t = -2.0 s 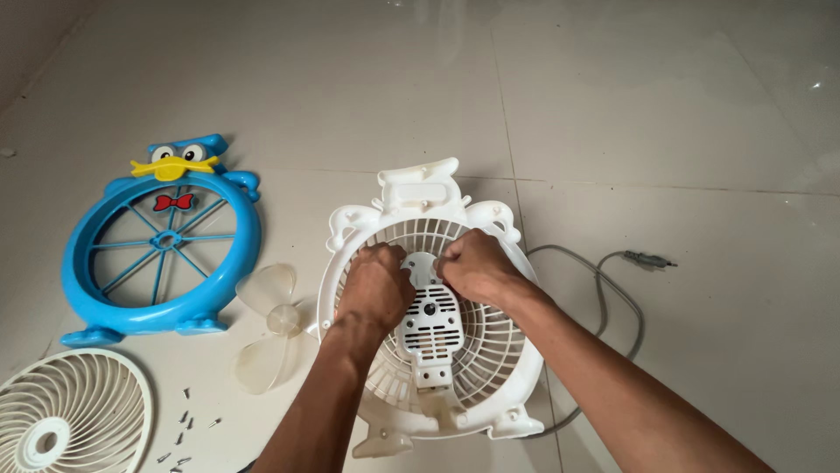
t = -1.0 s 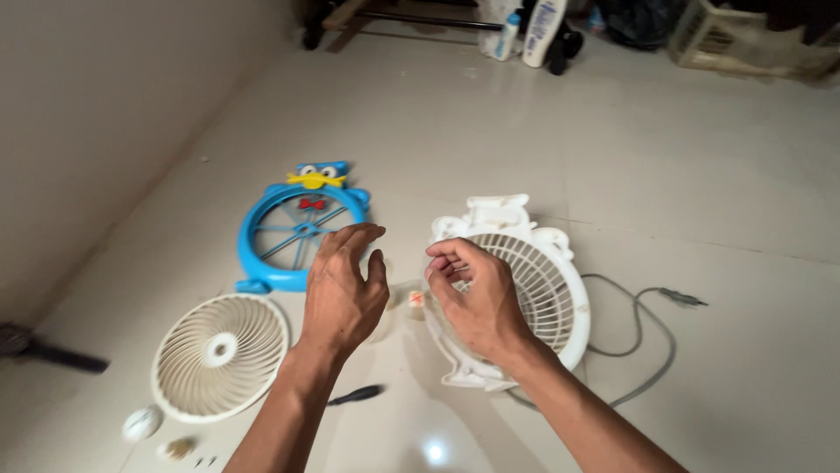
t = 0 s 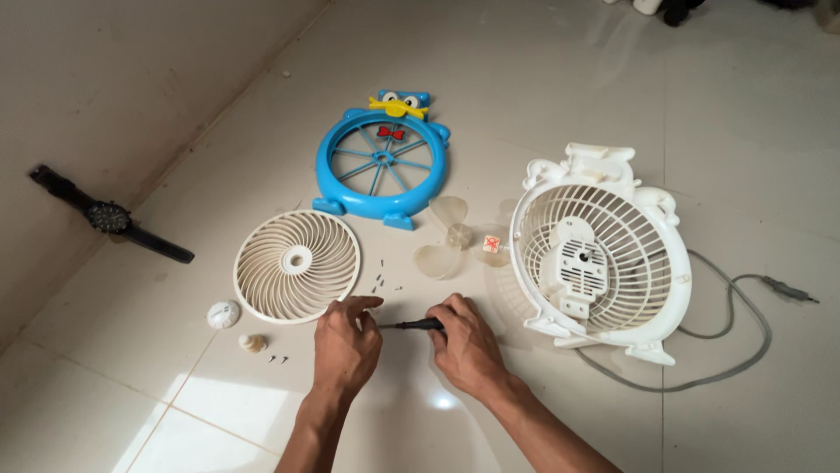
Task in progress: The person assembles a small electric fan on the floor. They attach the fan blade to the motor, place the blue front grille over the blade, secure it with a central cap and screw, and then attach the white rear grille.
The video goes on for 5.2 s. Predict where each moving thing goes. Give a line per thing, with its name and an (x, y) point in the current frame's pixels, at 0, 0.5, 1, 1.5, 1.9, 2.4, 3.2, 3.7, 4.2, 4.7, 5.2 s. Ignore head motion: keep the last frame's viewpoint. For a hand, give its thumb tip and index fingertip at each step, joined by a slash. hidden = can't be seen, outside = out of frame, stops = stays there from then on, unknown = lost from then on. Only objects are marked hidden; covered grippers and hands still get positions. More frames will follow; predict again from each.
black-handled screwdriver: (417, 325) (485, 247) (633, 194) (673, 193) (643, 215) (601, 213) (591, 216) (591, 214) (591, 212) (584, 216) hidden
left hand: (364, 319)/(376, 303) (449, 237)/(454, 222) (603, 186)/(604, 170) (601, 249)/(602, 211) (584, 306)/(578, 270) (603, 308)/(592, 267) (595, 306)/(591, 264) (598, 310)/(594, 263) (562, 286)/(569, 242) (547, 273)/(553, 229) (549, 270)/(562, 224)
right hand: (433, 332)/(431, 319) (504, 264)/(503, 247) (676, 204)/(667, 193) (704, 193)/(703, 179) (670, 206)/(671, 197) (629, 203)/(627, 199) (620, 206)/(618, 200) (609, 191)/(612, 192) (623, 191)/(620, 191) (613, 208)/(608, 193) (607, 186)/(608, 183)

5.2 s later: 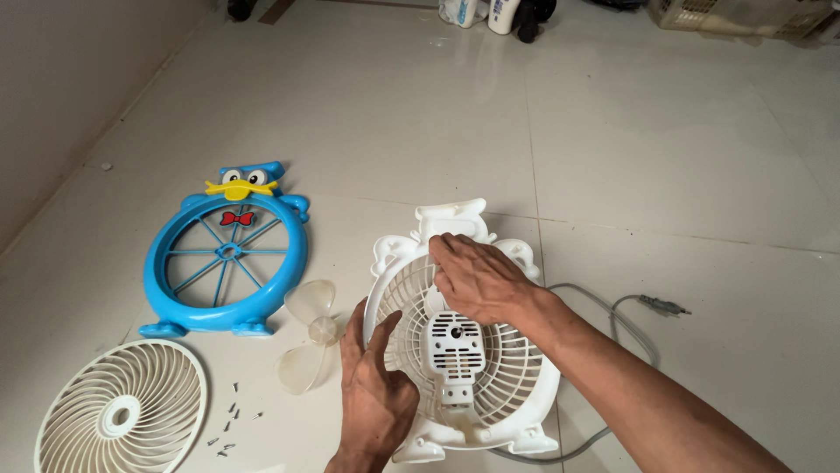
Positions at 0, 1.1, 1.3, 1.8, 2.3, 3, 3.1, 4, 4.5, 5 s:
black-handled screwdriver: hidden (444, 279) (442, 277) (447, 281) (476, 289) (476, 295) (476, 295) hidden hidden hidden
right hand: (432, 267)/(437, 259) (447, 269)/(452, 257) (446, 269)/(456, 265) (448, 273)/(460, 268) (480, 285)/(484, 282) (477, 291)/(483, 290) (478, 292)/(484, 291) (473, 291)/(479, 294) (476, 288)/(473, 281) (476, 291)/(482, 286)

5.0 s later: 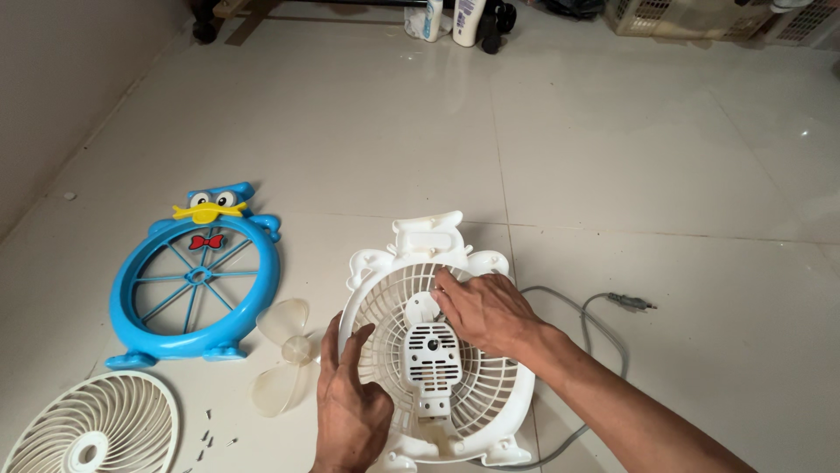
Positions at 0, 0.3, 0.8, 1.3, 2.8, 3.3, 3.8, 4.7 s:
black-handled screwdriver: hidden (442, 310) (440, 309) (440, 311) (445, 307) (446, 306) (444, 306) (422, 288)
right hand: (448, 299)/(454, 294) (449, 299)/(454, 295) (437, 308)/(440, 299) (450, 300)/(452, 297) (450, 306)/(456, 295) (446, 302)/(456, 295) (454, 314)/(455, 296) (424, 288)/(431, 278)

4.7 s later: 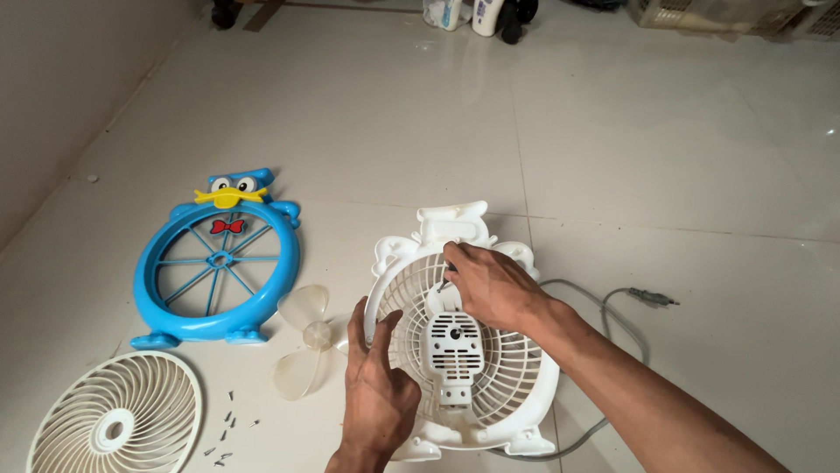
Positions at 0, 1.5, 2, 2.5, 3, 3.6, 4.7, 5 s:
black-handled screwdriver: (448, 276) (448, 275) (445, 280) (452, 278) (459, 275) (476, 297) (467, 292) (468, 294)
right hand: (450, 276)/(457, 266) (465, 276)/(461, 264) (455, 271)/(463, 264) (438, 274)/(445, 263) (464, 269)/(474, 268) (479, 292)/(485, 291) (471, 288)/(478, 285) (470, 292)/(478, 288)

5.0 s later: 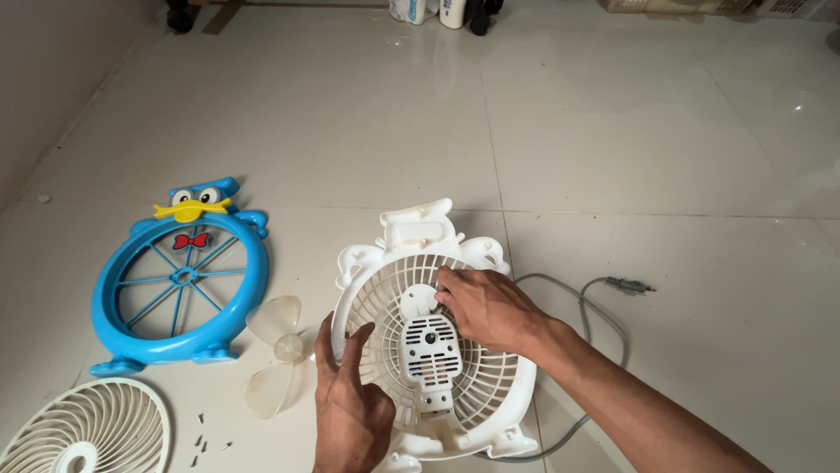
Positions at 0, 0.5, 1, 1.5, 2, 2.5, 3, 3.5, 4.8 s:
black-handled screwdriver: (438, 298) (436, 302) (418, 284) (413, 282) (410, 279) (420, 280) (413, 283) hidden hidden
right hand: (440, 296)/(449, 291) (443, 312)/(442, 289) (423, 281)/(427, 275) (439, 295)/(411, 267) (408, 277)/(422, 267) (423, 267)/(438, 259) (417, 280)/(433, 275) (409, 283)/(412, 266) (409, 290)/(412, 274)

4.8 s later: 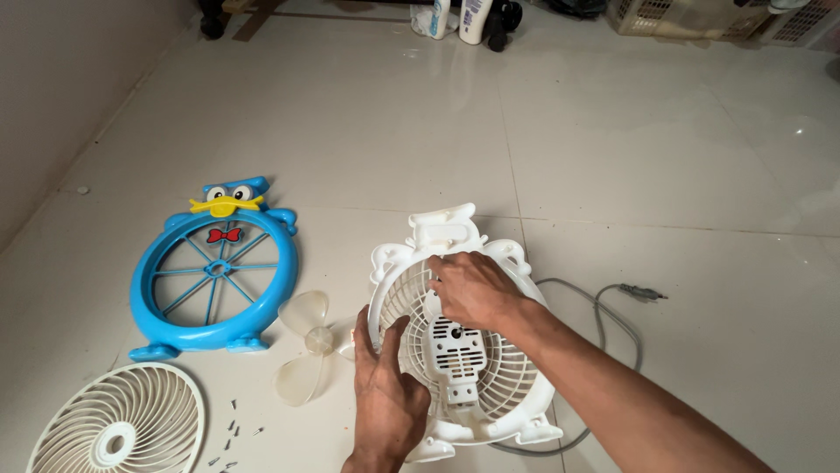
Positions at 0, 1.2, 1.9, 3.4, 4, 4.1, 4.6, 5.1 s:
black-handled screwdriver: hidden hidden (472, 300) (473, 308) (472, 308) (481, 306) (515, 293) (405, 325)
left hand: (404, 383)/(404, 315) (401, 383)/(403, 313) (398, 379)/(403, 319) (392, 390)/(412, 323) (391, 384)/(404, 322) (390, 382)/(398, 319) (388, 368)/(374, 304) (210, 397)/(211, 328)
right hand: (435, 285)/(437, 271) (446, 285)/(442, 271) (478, 297)/(482, 296) (482, 317)/(477, 298) (479, 315)/(480, 304) (489, 304)/(490, 302) (533, 303)/(521, 292) (431, 350)/(436, 329)

